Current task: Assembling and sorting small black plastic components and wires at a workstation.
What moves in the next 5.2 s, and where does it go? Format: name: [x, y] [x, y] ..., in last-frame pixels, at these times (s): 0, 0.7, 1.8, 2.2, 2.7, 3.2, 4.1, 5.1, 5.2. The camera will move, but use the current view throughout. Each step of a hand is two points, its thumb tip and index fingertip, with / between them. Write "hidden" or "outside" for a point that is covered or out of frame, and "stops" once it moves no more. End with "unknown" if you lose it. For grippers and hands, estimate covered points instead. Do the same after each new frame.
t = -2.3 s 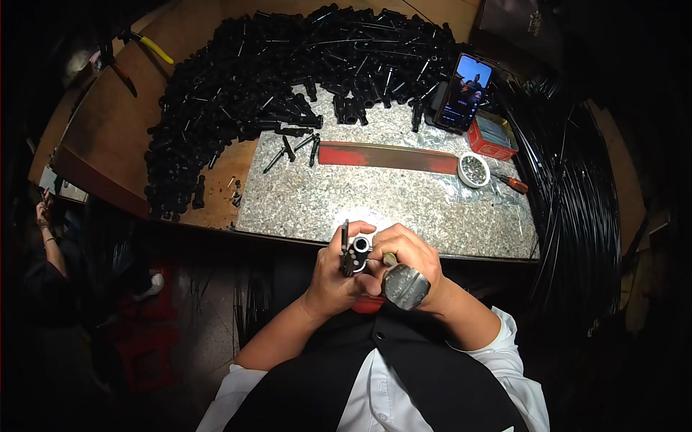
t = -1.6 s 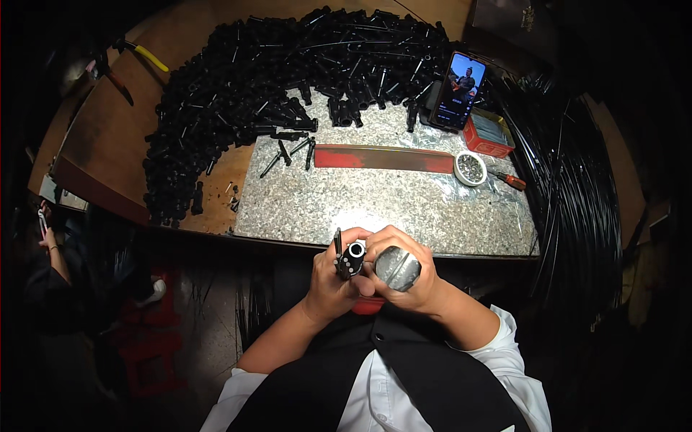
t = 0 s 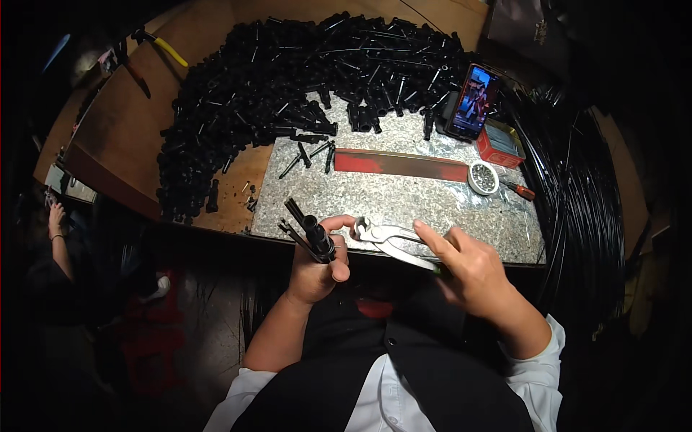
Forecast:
green-handled pincers: [409, 245] [422, 250] [441, 227] [468, 217] [422, 264] [436, 263] [413, 274] [403, 290] [406, 294]
bundle of black umbrella ribs with runner: [315, 240] [330, 240] [322, 245] [324, 244] [335, 254] [339, 263] [332, 265] [333, 284] [338, 287]
left hand: [343, 274]/[350, 218] [367, 276]/[367, 224] [366, 270]/[353, 223] [370, 269]/[359, 226] [375, 289]/[370, 236] [380, 298]/[378, 262] [370, 301]/[375, 252] [355, 324]/[369, 274] [354, 331]/[372, 280]
right hand: [434, 267]/[421, 228] [449, 252]/[427, 227] [461, 247]/[447, 206] [485, 247]/[482, 195] [446, 269]/[431, 237] [465, 259]/[433, 235] [439, 278]/[421, 246] [438, 301]/[410, 262] [440, 310]/[408, 271]

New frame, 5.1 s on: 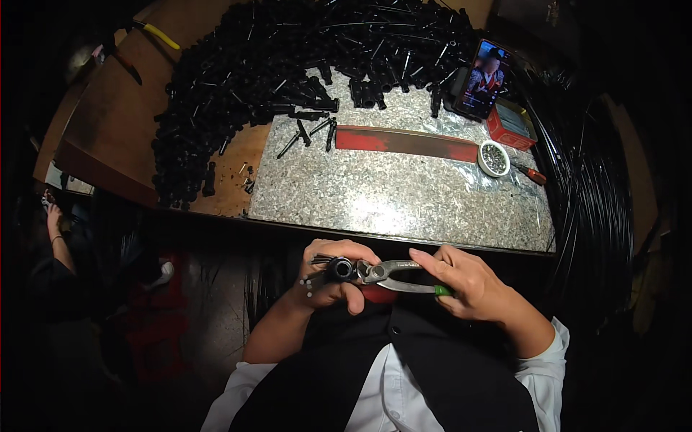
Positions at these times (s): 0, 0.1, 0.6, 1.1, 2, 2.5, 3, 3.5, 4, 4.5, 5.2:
green-handled pincers: [409, 276] [412, 281] [411, 297] [409, 271] [424, 255] [421, 256] [421, 255] [421, 255] [428, 245] [447, 177] [411, 183]
bundle of black umbrella ribs with runner: [334, 271] [340, 275] [348, 278] [308, 249] [333, 252] [331, 249] [332, 249] [334, 245] [338, 240] [331, 244] [328, 250]
left hand: [356, 316]/[372, 260] [356, 322]/[376, 266] [357, 328]/[385, 273] [340, 298]/[367, 238] [368, 304]/[380, 244] [367, 303]/[378, 243] [370, 298]/[378, 242] [371, 291]/[377, 239] [381, 275]/[374, 226] [379, 277]/[372, 227] [377, 277]/[368, 233]
right hand: [445, 289]/[416, 248] [447, 298]/[414, 257] [441, 325]/[414, 315] [438, 296]/[415, 261] [448, 253]/[457, 245] [448, 255]/[454, 248] [446, 253]/[454, 247] [442, 250]/[447, 244] [453, 240]/[454, 238] [455, 194]/[459, 193] [434, 183]/[438, 181]

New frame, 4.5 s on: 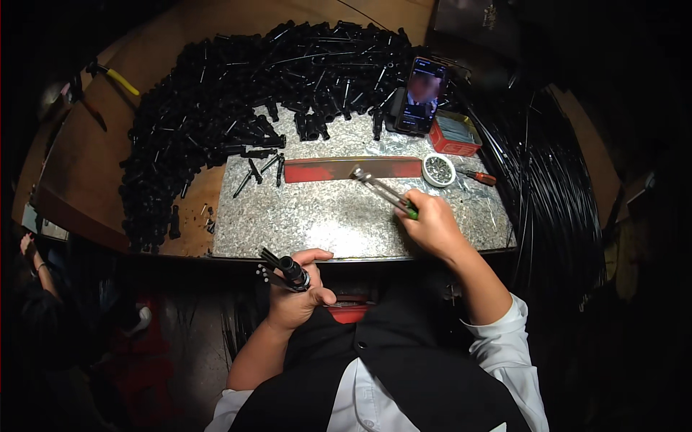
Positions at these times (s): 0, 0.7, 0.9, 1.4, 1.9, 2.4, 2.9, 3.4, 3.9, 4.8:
green-handled pincers: [394, 195] [360, 206] [359, 205] [394, 162] [409, 212] [402, 245] [391, 247] [361, 251] [351, 258] [356, 256]
bundle of black umbrella ribs with runner: [289, 273] [287, 279] [286, 279] [289, 277] [309, 264] [321, 266] [317, 265] [303, 269] stops
left hand: [337, 298]/[325, 253] [336, 298]/[323, 259] [336, 299]/[323, 259] [337, 295]/[323, 255] [359, 287]/[337, 246] [363, 294]/[343, 248] [361, 293]/[342, 250] [353, 293]/[330, 242] [346, 298]/[329, 244] [340, 304]/[326, 236]
right hand: [403, 210]/[408, 209] [382, 203]/[386, 200] [382, 200]/[385, 198] [383, 190]/[385, 188] [355, 254]/[363, 243] [347, 274]/[353, 264] [350, 264]/[341, 251] [338, 269]/[340, 264] [330, 278]/[331, 265] [329, 277]/[328, 270]

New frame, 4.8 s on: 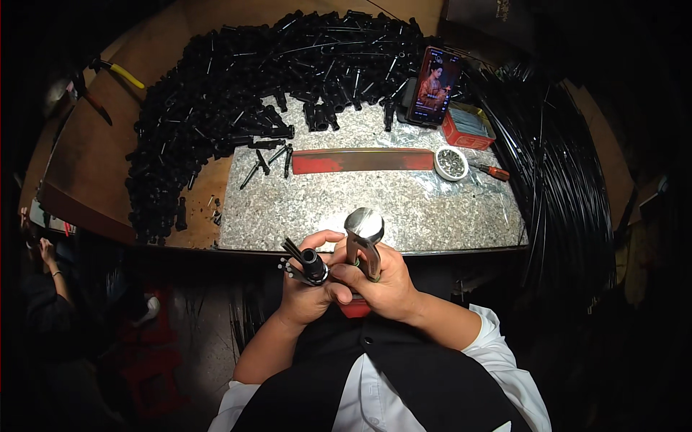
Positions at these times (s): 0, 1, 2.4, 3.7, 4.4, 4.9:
green-handled pincers: [363, 251] [365, 257] [360, 251] [358, 276] [347, 278] [351, 282]
bundle of black umbrella ribs with runner: [308, 267] [304, 268] [305, 269] [307, 272] [246, 268] [278, 273]
left hand: [345, 301]/[333, 229] [344, 303]/[333, 232] [347, 303]/[334, 233] [353, 306]/[338, 240] [279, 306]/[303, 241] [308, 317]/[333, 267]
right hand: [335, 272]/[334, 265] [332, 277]/[329, 269] [333, 273]/[332, 266] [333, 279]/[332, 269] [390, 291]/[356, 248] [391, 278]/[354, 254]

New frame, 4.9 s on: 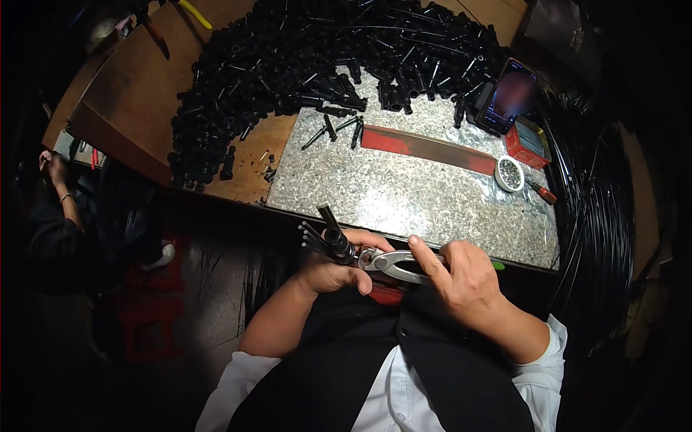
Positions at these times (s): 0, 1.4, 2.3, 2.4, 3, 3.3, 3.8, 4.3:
green-handled pincers: [416, 267] [442, 277] [486, 222] [488, 228] stops
bundle of black umbrella ribs with runner: [333, 243] [338, 250] [276, 230] [274, 229] [442, 290] [570, 287] [425, 269] [427, 273]
left hand: [361, 295]/[387, 248] [382, 297]/[388, 254] [259, 186]/[266, 216] [241, 184]/[251, 215] [236, 203]/[274, 227] [362, 273]/[397, 305] [441, 235]/[416, 162] [458, 221]/[454, 210]
right hand: [442, 271]/[417, 240] [445, 280]/[423, 248] [421, 246]/[434, 214] [408, 261]/[416, 233] [468, 330]/[464, 268] [545, 290]/[537, 284] [386, 280]/[404, 272] [389, 295]/[404, 278]

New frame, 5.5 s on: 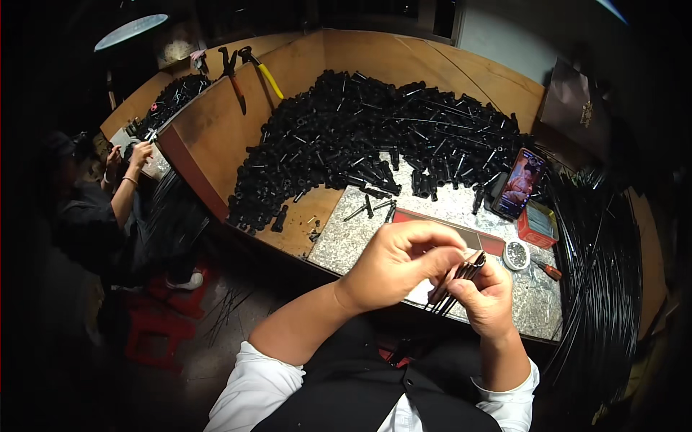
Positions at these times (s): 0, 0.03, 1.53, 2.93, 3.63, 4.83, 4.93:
bundle of black umbrella ribs with runner: [448, 294] [446, 293] [448, 283] [448, 284] [448, 285] [436, 287] [433, 282]
small black plastic rib cap: hidden hidden [434, 226] [448, 241] [451, 249] [428, 266] [422, 257]
left hand: [447, 251]/[456, 244] [440, 243]/[452, 235] [425, 233]/[433, 215] [439, 245]/[451, 232] [437, 255]/[447, 242] [434, 289]/[431, 243] [426, 272]/[423, 237]
right hand: [448, 283]/[452, 275] [447, 282]/[453, 273] [445, 270]/[448, 263] [441, 265]/[435, 261] [443, 269]/[438, 277] [414, 298]/[430, 292] [416, 293]/[430, 287]

